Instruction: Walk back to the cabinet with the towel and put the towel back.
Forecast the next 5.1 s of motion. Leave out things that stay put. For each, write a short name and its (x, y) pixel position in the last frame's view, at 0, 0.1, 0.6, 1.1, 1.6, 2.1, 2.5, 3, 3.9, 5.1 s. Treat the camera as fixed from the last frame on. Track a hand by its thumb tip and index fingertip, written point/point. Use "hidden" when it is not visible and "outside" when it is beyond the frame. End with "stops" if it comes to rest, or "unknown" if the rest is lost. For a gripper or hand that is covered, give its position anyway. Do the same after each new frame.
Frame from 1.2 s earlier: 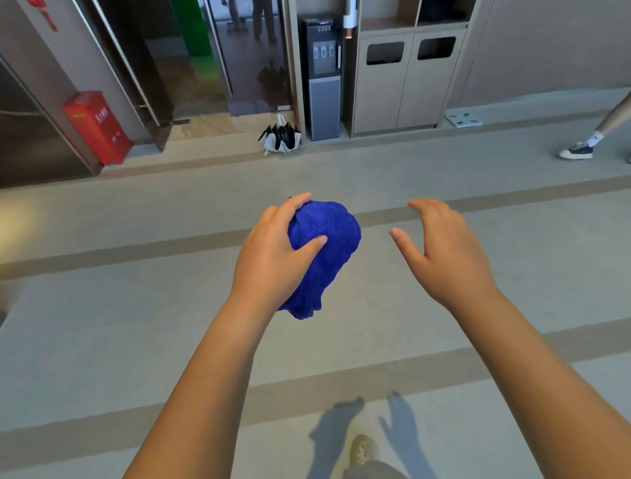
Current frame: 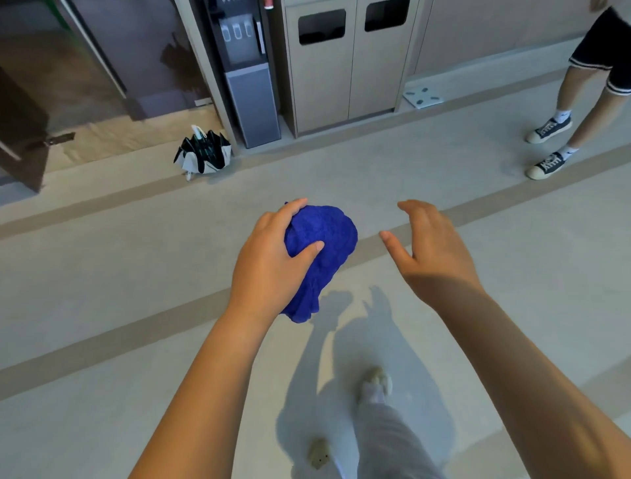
blue towel: (319, 256) (320, 220) (336, 74) (324, 28) outside outside outside outside outside outside
left hand: (318, 239)/(306, 198) (318, 206)/(308, 168) (332, 65)/(322, 38) (322, 20)/(315, 1) outside outside outside outside outside outside
right hand: (385, 231)/(400, 205) (385, 197)/(400, 180) (384, 75)/(393, 65) (361, 34)/(368, 22) outside outside outside outside outside outside

